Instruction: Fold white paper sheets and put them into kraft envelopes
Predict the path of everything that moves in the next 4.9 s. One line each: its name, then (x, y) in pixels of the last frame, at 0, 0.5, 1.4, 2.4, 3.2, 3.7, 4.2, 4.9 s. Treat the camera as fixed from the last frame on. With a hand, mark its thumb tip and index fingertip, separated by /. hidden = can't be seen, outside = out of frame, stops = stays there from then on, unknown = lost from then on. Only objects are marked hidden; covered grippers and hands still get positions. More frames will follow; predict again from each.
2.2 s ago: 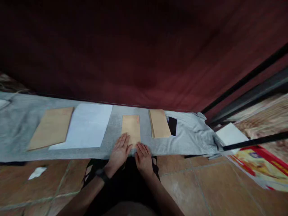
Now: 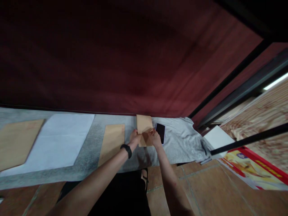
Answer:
stack of kraft envelopes: (145, 130) (143, 131) (143, 137) (143, 134) (143, 135) (143, 135) (143, 135) hidden
single kraft envelope: (112, 142) (112, 142) (112, 142) (112, 142) (112, 142) (112, 143) (116, 139) (145, 133)
left hand: (144, 135)/(144, 132) (136, 140)/(139, 134) (138, 139)/(140, 138) (133, 146)/(133, 139) (106, 168)/(106, 156) (104, 160)/(105, 153) (112, 159)/(113, 157) (140, 148)/(138, 143)

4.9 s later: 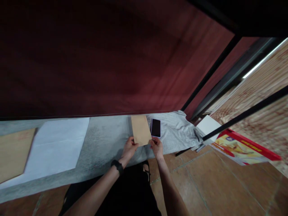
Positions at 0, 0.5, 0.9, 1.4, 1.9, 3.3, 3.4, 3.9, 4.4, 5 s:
white paper sheet: (58, 145) (58, 145) (58, 145) (58, 145) (58, 145) (74, 152) (88, 158) (103, 161) (108, 150) (111, 144)
left hand: (139, 144)/(137, 140) (137, 148)/(137, 138) (137, 148)/(139, 141) (136, 147)/(139, 141) (135, 150)/(137, 142) (93, 170)/(100, 163) (108, 170)/(115, 163) (121, 178)/(129, 169) (116, 175)/(122, 160) unknown
right hand: (151, 140)/(151, 138) (152, 140)/(152, 138) (152, 143)/(151, 141) (151, 142)/(150, 141) (153, 145)/(153, 140) (117, 156)/(116, 149) (120, 154)/(118, 148) (125, 155)/(125, 148) (129, 149)/(130, 142) (129, 147)/(126, 139)

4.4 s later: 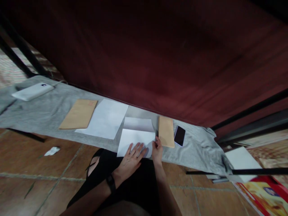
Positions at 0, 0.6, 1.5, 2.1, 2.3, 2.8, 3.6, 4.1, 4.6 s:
white paper sheet: (137, 136) (139, 132) stops
right hand: (154, 143)/(155, 137) (153, 142)/(151, 134) (151, 141)/(151, 133) (140, 133)/(142, 128) (141, 134)/(145, 127) (144, 138)/(149, 131) (140, 154)/(142, 143) (143, 155)/(142, 144) (142, 154)/(142, 144)

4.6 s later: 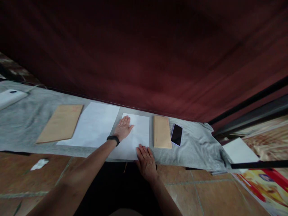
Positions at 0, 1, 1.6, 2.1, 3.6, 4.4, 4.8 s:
white paper sheet: (133, 135) (133, 135) (133, 135) (133, 135) (133, 135) (131, 139) (130, 144)
left hand: (133, 126)/(129, 118) (147, 128)/(148, 122) (131, 152)/(136, 144) (116, 158)/(125, 150) (110, 158)/(120, 151) (109, 163)/(115, 158) (107, 163)/(114, 159)
right hand: (137, 160)/(137, 149) (137, 160)/(135, 149) (136, 161)/(133, 151) (137, 161)/(134, 151) (146, 161)/(143, 152) (148, 165)/(143, 161) (150, 167)/(142, 163)

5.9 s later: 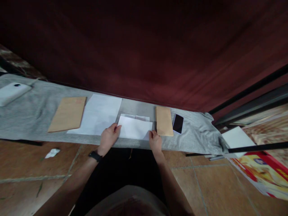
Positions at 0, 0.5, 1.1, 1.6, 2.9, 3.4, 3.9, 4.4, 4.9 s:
left hand: (120, 127)/(118, 130) (120, 127)/(117, 129) (121, 123)/(118, 124) (122, 123)/(119, 123) (129, 126)/(130, 119) (131, 126)/(129, 118) (138, 127)/(137, 119) (132, 124)/(130, 116) (131, 129)/(130, 121)
right hand: (150, 133)/(150, 134) (149, 130)/(150, 131) (149, 126)/(150, 124) (136, 127)/(138, 120) (131, 125)/(132, 119) (139, 125)/(142, 118) (141, 126)/(143, 119) unknown

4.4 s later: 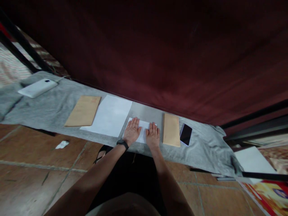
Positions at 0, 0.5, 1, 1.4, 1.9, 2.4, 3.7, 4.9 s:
left hand: (140, 128)/(138, 120) (139, 133)/(138, 125) (138, 138)/(140, 130) (138, 138)/(141, 130) (137, 136)/(137, 127) (147, 132)/(145, 125) (138, 133)/(138, 125) (139, 133)/(138, 125)

